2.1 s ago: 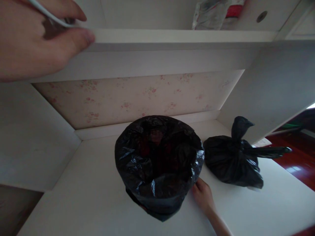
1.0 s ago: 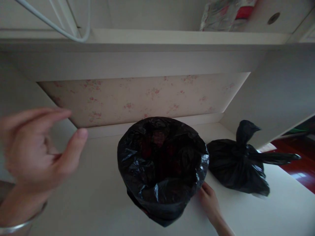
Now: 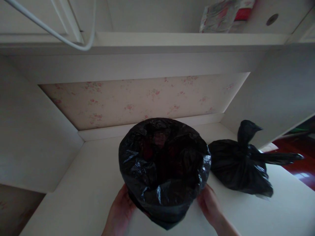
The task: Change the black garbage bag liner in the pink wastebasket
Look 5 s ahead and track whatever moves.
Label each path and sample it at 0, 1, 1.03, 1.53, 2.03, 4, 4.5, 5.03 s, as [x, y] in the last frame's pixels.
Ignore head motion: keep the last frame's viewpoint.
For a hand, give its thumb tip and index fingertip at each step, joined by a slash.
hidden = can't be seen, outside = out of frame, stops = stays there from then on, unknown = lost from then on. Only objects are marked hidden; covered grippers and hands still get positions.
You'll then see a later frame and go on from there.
large black garbage bag liner: [164, 172] [165, 177] [165, 177] [163, 175] [166, 165] [161, 146] stops
right hand: [194, 179]/[189, 179] [202, 182]/[201, 183] [204, 181]/[204, 182] [196, 177]/[190, 176] [221, 165]/[219, 162] unknown

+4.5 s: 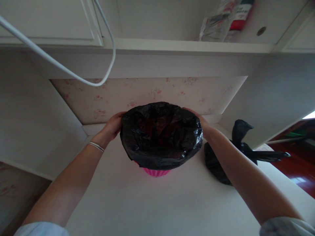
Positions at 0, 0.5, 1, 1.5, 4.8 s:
large black garbage bag liner: [161, 136] [161, 138] [162, 134] [162, 141] [120, 215]
left hand: [133, 117]/[133, 114] [136, 117]/[137, 118] [132, 106]/[130, 102] [124, 148]/[127, 145] unknown
right hand: [184, 115]/[181, 111] [176, 114]/[172, 108] [173, 119]/[169, 107] [194, 139]/[190, 133] [163, 138]/[165, 132]

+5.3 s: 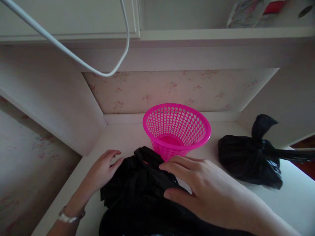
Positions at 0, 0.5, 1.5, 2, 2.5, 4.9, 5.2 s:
large black garbage bag liner: [140, 195] [136, 202] [127, 183] [118, 160] [116, 153] [99, 150] [99, 150]
small black garbage bag with trash: [252, 160] [252, 160] [252, 160] [252, 160] [252, 160] [265, 83] [231, 84]
left hand: [123, 160]/[122, 157] [128, 170]/[137, 174] [112, 174]/[115, 168] unknown
right hand: [168, 191]/[161, 173] [149, 182]/[145, 172] [155, 155]/[142, 148] [188, 165]/[186, 167] [180, 177]/[180, 182] [275, 31]/[268, 39] [240, 35]/[239, 38]

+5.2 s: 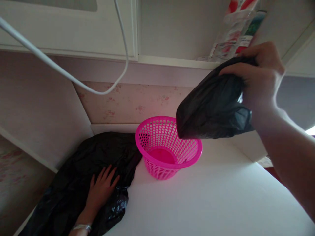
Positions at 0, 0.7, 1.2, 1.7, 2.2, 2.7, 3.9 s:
small black garbage bag with trash: [217, 106] [164, 130] [162, 151] [164, 152] [168, 149] [168, 150] [176, 148]
left hand: [108, 183]/[118, 175] [110, 182]/[118, 175] [116, 177]/[116, 170] [152, 147]/[152, 145] [149, 144]/[147, 150] [160, 142]/[158, 137] [154, 154]/[143, 157]
right hand: [221, 69]/[220, 71] [165, 111]/[165, 115] [158, 142]/[156, 144] [166, 138]/[163, 139] [178, 134]/[175, 136] [171, 137]/[166, 136] [194, 144]/[181, 139]

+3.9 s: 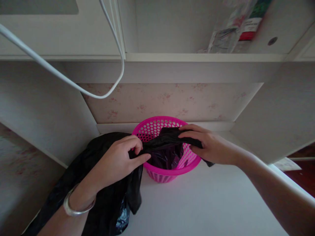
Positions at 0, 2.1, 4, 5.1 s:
small black garbage bag with trash: [165, 148] [167, 157] [166, 154] [165, 157]
left hand: [148, 154]/[135, 157] [140, 189]/[149, 179] [135, 133]/[134, 131] [131, 130]/[129, 131]
right hand: [191, 144]/[178, 138] [216, 170]/[216, 155] [201, 160]/[196, 170] [207, 161]/[207, 171]

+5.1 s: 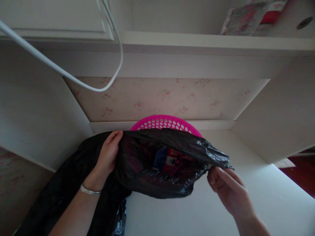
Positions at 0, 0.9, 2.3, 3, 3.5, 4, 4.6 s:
small black garbage bag with trash: [165, 163] [168, 154] hidden [162, 160] stops
left hand: [125, 131]/[124, 133] [139, 134]/[138, 136] unknown
right hand: [213, 168]/[212, 180] [191, 131]/[191, 129] unknown

